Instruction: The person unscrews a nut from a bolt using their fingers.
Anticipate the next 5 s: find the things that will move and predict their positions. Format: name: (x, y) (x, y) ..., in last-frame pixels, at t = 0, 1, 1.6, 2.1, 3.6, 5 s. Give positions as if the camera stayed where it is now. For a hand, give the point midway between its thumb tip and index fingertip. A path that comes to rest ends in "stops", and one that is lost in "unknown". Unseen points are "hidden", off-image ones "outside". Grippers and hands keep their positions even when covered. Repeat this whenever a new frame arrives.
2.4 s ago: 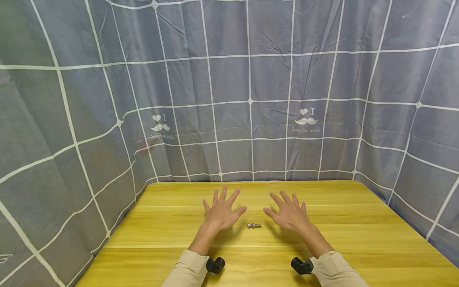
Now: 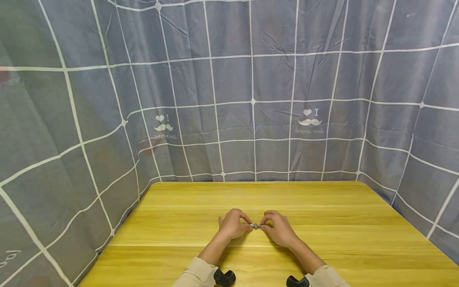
silver metal bolt: (255, 226) (257, 210) (256, 198) (256, 192) stops
small silver hex nut: (255, 226) (256, 210) (255, 198) (256, 192) stops
left hand: (250, 227) (250, 212) (250, 199) (249, 193) stops
right hand: (259, 229) (259, 212) (259, 200) (260, 192) (256, 191) (254, 194)

